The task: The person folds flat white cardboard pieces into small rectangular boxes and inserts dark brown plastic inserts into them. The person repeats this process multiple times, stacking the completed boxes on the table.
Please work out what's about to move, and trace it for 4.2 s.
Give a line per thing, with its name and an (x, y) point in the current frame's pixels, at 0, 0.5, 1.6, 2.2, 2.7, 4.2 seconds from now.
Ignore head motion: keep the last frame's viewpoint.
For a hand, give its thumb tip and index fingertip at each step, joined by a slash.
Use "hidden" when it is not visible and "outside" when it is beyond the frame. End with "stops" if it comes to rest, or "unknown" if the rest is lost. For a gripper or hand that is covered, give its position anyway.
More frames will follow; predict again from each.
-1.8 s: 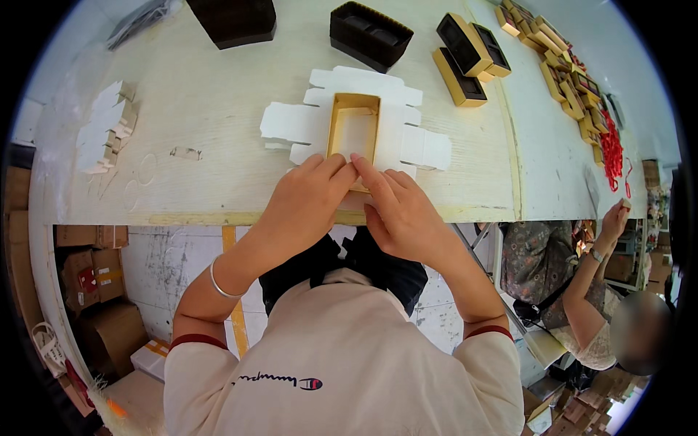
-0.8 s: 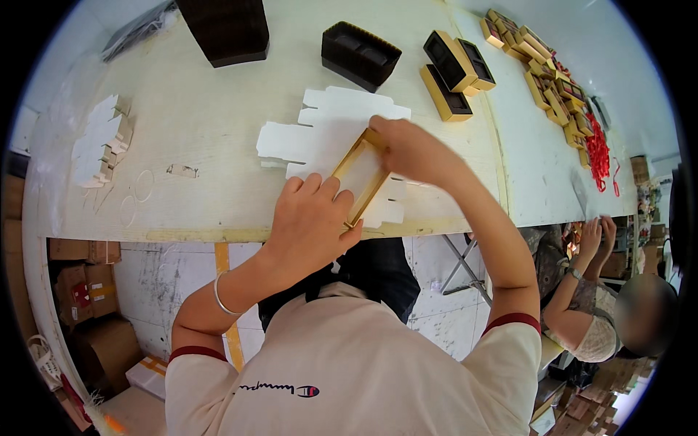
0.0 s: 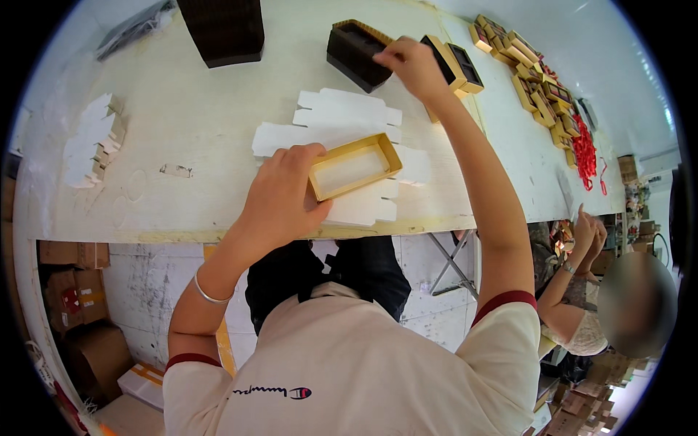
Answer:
gold and white cardboard box: (353, 167) (350, 166) (366, 177) (343, 166) (345, 165) (469, 124)
dark brown plastic insert: (364, 44) (412, 170) (364, 164) (345, 162) (347, 162) (474, 120)
left hand: (322, 201)/(320, 156) (324, 196)/(328, 147) (323, 193)/(341, 134) (359, 207)/(350, 139) (349, 206)/(367, 150) (317, 220)/(320, 170)
right hand: (380, 57)/(386, 51) (432, 135)/(443, 153) (378, 141)/(395, 144) (390, 194)/(369, 167) (398, 192)/(369, 167) (462, 148)/(480, 131)

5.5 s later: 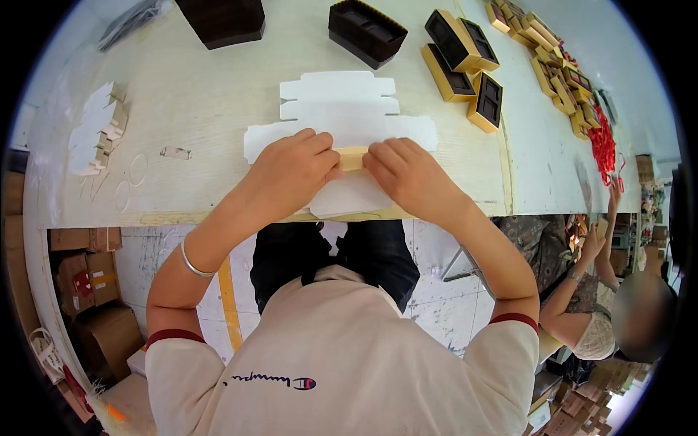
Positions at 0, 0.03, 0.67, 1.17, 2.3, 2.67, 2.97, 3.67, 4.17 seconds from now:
gold and white cardboard box: (342, 142) (343, 139) (358, 110) (343, 172) (345, 140) (344, 153) (345, 152) (354, 163) (357, 157)
left hand: (333, 172)/(330, 161) (333, 169)/(329, 160) (349, 170)/(324, 97) (341, 129)/(361, 94) (327, 129)/(322, 117) (318, 148)/(325, 125) (319, 138)/(344, 116) (332, 222)/(341, 192) (361, 202)/(354, 183)
right hand: (382, 177)/(374, 162) (382, 172)/(373, 159) (356, 183)/(359, 160) (389, 209)/(384, 203) (372, 155)/(366, 153) (337, 199)/(327, 181) (378, 201)/(368, 180) (371, 204)/(372, 193) (373, 213)/(366, 176)

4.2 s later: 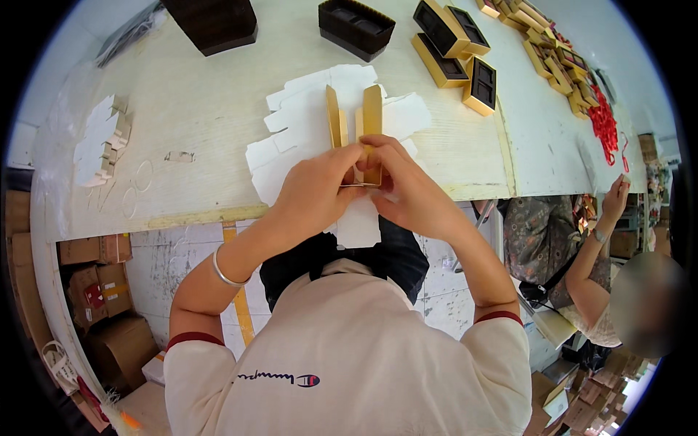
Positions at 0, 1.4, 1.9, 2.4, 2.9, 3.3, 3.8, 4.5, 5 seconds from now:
gold and white cardboard box: (354, 147) (352, 136) (358, 132) (361, 137) (360, 143) (350, 144) (337, 139) (336, 138) (334, 132)
left hand: (362, 192)/(353, 173) (360, 184)/(350, 156) (346, 183)/(353, 167) (347, 185)/(343, 180) (333, 174)/(333, 164) (326, 189)/(332, 173) (346, 190)/(345, 180) (352, 187)/(343, 185) (353, 161)/(343, 156)
right hand: (374, 202)/(364, 166) (363, 176)/(369, 163) (364, 184)/(368, 158) (370, 198)/(365, 183) (389, 188)/(378, 167) (390, 197)/(375, 171) (357, 184)/(363, 166) (381, 215)/(373, 201) (364, 175)/(358, 158)

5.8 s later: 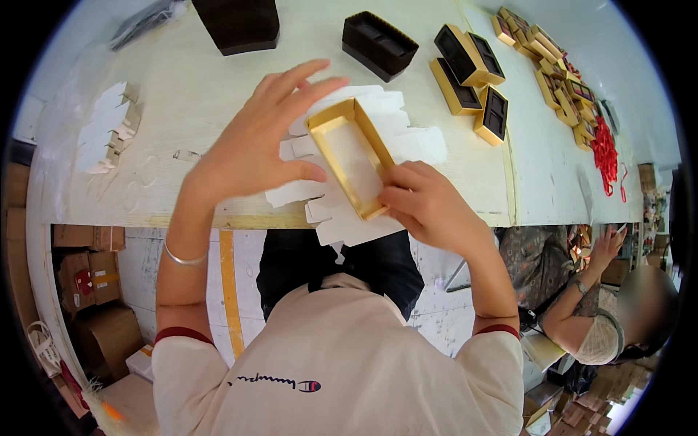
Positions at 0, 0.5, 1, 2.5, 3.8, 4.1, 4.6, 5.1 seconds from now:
gold and white cardboard box: (352, 158) (380, 178) (387, 174) (395, 178) (364, 174) (360, 176) (440, 133) (498, 102)
dark brown plastic insert: (382, 37) (382, 37) (382, 37) (395, 167) (365, 169) (361, 172) (445, 121) (503, 97)
left hand: (321, 164)/(346, 92) (333, 195)/(342, 151) (349, 201)/(346, 149) (352, 195)/(372, 141) (363, 200)/(381, 149) (347, 200)/(372, 150) (363, 218)/(359, 140) (339, 218)/(331, 202)
right hand: (385, 213)/(384, 204) (355, 158)/(355, 146) (352, 165)/(356, 153) (409, 162)/(419, 137) (390, 213)/(384, 174) (382, 220)/(380, 185) (464, 171)/(462, 143) (473, 141)/(494, 113)

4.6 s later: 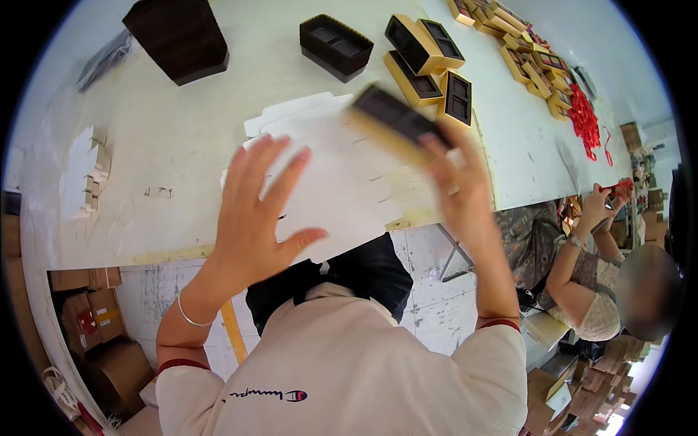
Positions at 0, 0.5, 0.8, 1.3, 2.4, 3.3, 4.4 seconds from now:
gold and white cardboard box: (397, 131) (458, 87) (462, 91) stops
dark brown plastic insert: (401, 118) (462, 81) (467, 86) stops
gold and white cardboard box: (322, 174) (313, 166) (316, 160) (314, 153) (317, 183) (314, 159) (337, 182)
left hand: (326, 232)/(308, 155) (305, 233)/(296, 219) (299, 180)/(296, 169) (294, 193)/(294, 183) (308, 173)/(329, 120) (291, 198)/(298, 183) (315, 249)/(323, 221)
right hand: (430, 166)/(423, 138) (437, 132)/(456, 100) (356, 181)/(350, 162) (352, 179)/(343, 171) (353, 203)/(351, 196) (339, 178)/(334, 171) (354, 219)/(358, 213)

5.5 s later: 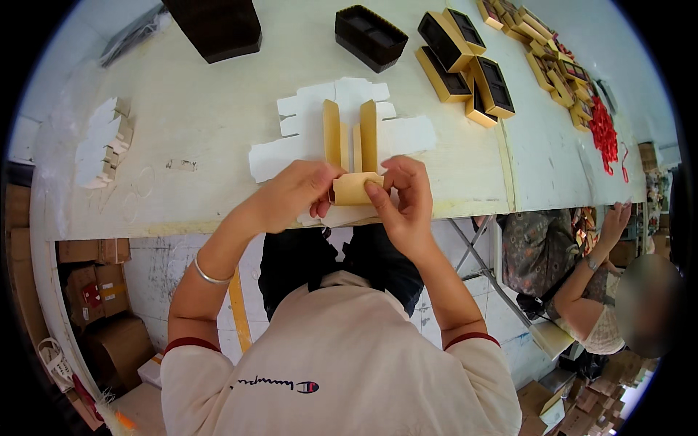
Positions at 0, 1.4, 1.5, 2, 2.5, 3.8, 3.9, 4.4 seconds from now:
gold and white cardboard box: (351, 156) (351, 166) (352, 176) (352, 160) (343, 151) (341, 143) (343, 144) (338, 168)
left hand: (341, 185)/(340, 186) (323, 188)/(317, 177) (313, 181)/(308, 174) (336, 217)/(340, 202) (350, 197)/(351, 189) (339, 193)/(341, 189) (343, 196)/(343, 187) (335, 164)/(325, 115)
right hand: (367, 186)/(378, 168) (390, 202)/(378, 176) (432, 187)/(402, 161) (394, 204)/(383, 190) (374, 210)/(364, 180) (362, 169)/(356, 152) (376, 111)/(376, 93) (364, 165)/(373, 118)

